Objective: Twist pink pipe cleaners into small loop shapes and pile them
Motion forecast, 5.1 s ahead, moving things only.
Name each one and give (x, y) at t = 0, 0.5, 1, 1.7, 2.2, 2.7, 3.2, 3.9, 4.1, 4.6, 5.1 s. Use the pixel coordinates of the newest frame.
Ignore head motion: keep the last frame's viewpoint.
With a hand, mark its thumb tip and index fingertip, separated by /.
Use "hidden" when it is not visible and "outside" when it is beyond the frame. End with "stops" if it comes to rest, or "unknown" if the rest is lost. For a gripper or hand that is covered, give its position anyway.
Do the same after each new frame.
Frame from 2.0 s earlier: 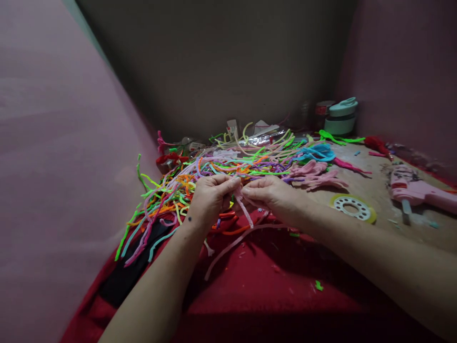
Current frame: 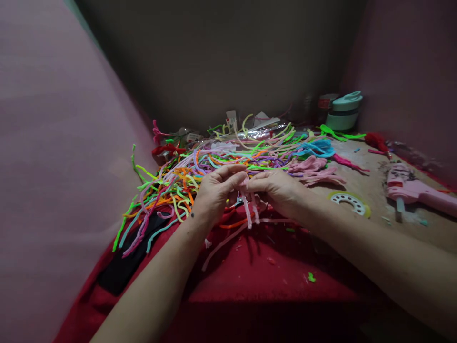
pink pipe cleaner: (244, 188) (257, 172) (250, 176) (245, 184) (247, 178) (247, 178) (253, 180) (253, 183) (254, 182) (255, 182) (243, 168)
left hand: (244, 175)/(247, 172) (248, 188)/(261, 186) (244, 186)/(251, 186) (240, 192)/(243, 194) (249, 186)/(242, 182) (252, 184)/(246, 185) (259, 197)/(252, 172) (255, 183)/(251, 188) (257, 185)/(249, 191) (254, 187)/(252, 191) (243, 176)/(240, 179)
right hand: (245, 190)/(249, 194) (254, 173)/(258, 176) (250, 180)/(251, 187) (251, 190)/(239, 194) (252, 184)/(252, 186) (249, 189)/(251, 191) (249, 173)/(254, 183) (250, 176)/(251, 182) (250, 170)/(250, 181) (250, 169)/(245, 158) (245, 189)/(252, 192)

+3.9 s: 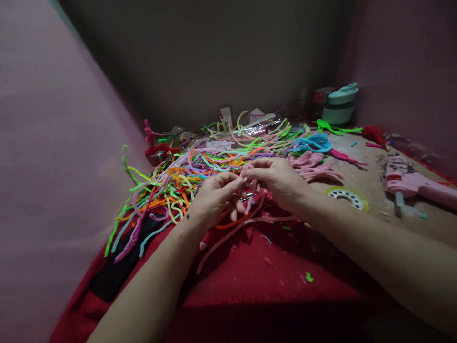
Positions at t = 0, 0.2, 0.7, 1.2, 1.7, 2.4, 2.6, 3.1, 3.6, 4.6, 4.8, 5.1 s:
pink pipe cleaner: (246, 181) (247, 180) (248, 180) (235, 166) (228, 165) (235, 166) (235, 168) (238, 167) (234, 171) (246, 175) stops
left hand: (248, 181)/(244, 187) (250, 183)/(243, 190) (247, 185)/(245, 189) (235, 174)/(232, 177) (231, 174)/(231, 176) (239, 183)/(234, 179) (239, 184)/(236, 179) (241, 183)/(239, 176) (242, 182)/(242, 173) (245, 184)/(244, 192) (241, 187)/(239, 197) (233, 175)/(234, 172)
right hand: (243, 174)/(244, 180) (242, 168)/(243, 179) (243, 167)/(237, 156) (238, 188)/(245, 191) (240, 168)/(240, 171) (242, 176)/(242, 182) (242, 177)/(243, 185) (240, 177)/(242, 185) (238, 178)/(243, 192) (242, 167)/(247, 175) stops

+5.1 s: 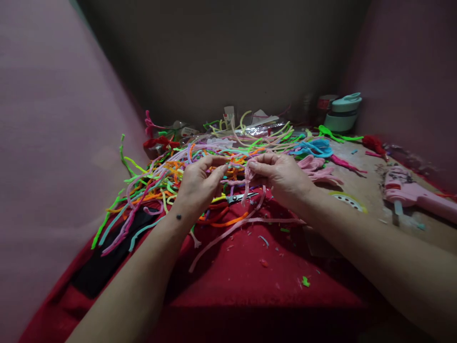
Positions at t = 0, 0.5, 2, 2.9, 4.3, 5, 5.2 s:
pink pipe cleaner: (248, 174) (250, 179) (246, 173) (243, 164) (234, 166) (242, 190) (244, 193)
left hand: (235, 172)/(235, 169) (250, 188)/(244, 195) (244, 181)/(235, 191) (244, 178)/(242, 178) (239, 177)/(233, 172) (239, 192)/(236, 196) (238, 193)/(235, 198)
right hand: (246, 165)/(251, 172) (246, 165)/(253, 177) (246, 160)/(256, 175) (241, 171)/(247, 179) (238, 175)/(243, 188) (245, 194)/(246, 198) (247, 195)/(250, 198)

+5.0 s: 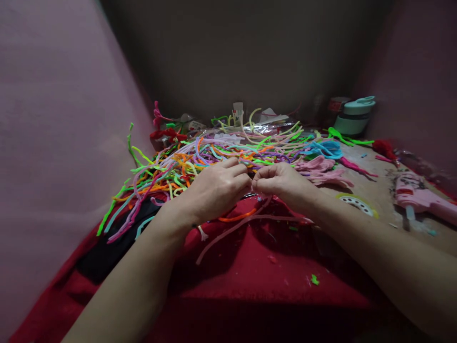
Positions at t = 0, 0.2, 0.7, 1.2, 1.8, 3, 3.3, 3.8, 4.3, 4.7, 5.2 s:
pink pipe cleaner: (253, 185) (256, 188) (255, 190) (254, 188) (251, 177) (252, 170) (246, 175) (248, 173) (253, 173) (251, 169) (241, 175)
left hand: (251, 187)/(247, 191) (250, 187)/(246, 193) (249, 191)/(249, 193) (248, 185)/(250, 186) (252, 169)/(246, 178) (249, 162)/(252, 164) (249, 170)/(248, 178) (250, 165)/(247, 173) (254, 167)/(251, 177) (252, 162)/(251, 172) (247, 158)/(243, 170)
right hand: (256, 189)/(257, 193) (259, 191)/(262, 193) (262, 193)/(261, 194) (256, 188)/(258, 193) (252, 175)/(257, 186) (250, 173)/(252, 186) (246, 178)/(255, 195) (249, 179)/(256, 193) (247, 176)/(255, 190) (246, 175)/(255, 190) (240, 177)/(246, 190)

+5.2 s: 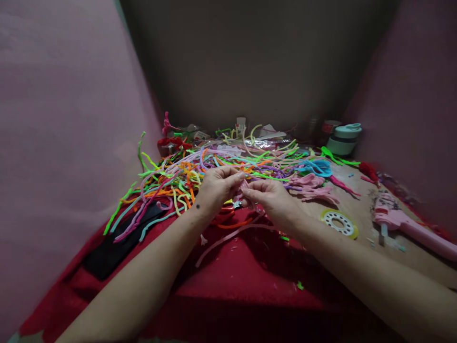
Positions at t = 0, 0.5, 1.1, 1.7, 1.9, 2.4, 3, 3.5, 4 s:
pink pipe cleaner: (242, 189) (255, 179) (253, 184) (257, 189) (258, 190) (256, 184) (254, 185) (259, 183) (260, 184)
left hand: (248, 175)/(243, 184) (252, 192)/(250, 200) (260, 186)/(260, 189) (261, 186)/(258, 190) (261, 186)/(257, 192) (255, 176)/(254, 186) (256, 194)/(253, 189) (257, 192)/(251, 199) (259, 196)/(256, 200)
right hand: (241, 191)/(246, 203) (253, 182)/(258, 192) (253, 193)/(261, 203) (255, 196)/(262, 206) (253, 197)/(262, 207) (255, 192)/(257, 199) (258, 192)/(258, 197) (257, 186)/(258, 191) (255, 183)/(262, 199)

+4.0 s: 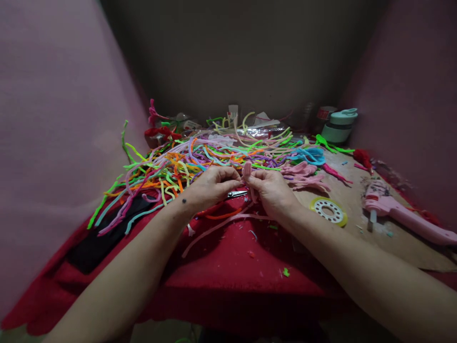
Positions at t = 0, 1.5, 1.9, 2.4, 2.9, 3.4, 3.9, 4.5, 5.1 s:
pink pipe cleaner: (247, 172) (243, 179) (243, 178) (239, 182) (248, 170) (257, 161) (257, 164) (258, 163) (252, 162)
left hand: (245, 185)/(242, 189) (246, 177)/(246, 181) (248, 173)/(247, 174) (239, 169)/(238, 175) (242, 179)/(236, 185) (234, 168)/(232, 175) (258, 187)/(251, 189) stops
right hand: (241, 171)/(249, 188) (237, 181)/(251, 194) (241, 185)/(252, 196) (235, 184)/(247, 198) (245, 173)/(252, 184) (251, 165)/(258, 174) (250, 167)/(254, 169) (249, 165)/(256, 170) unknown

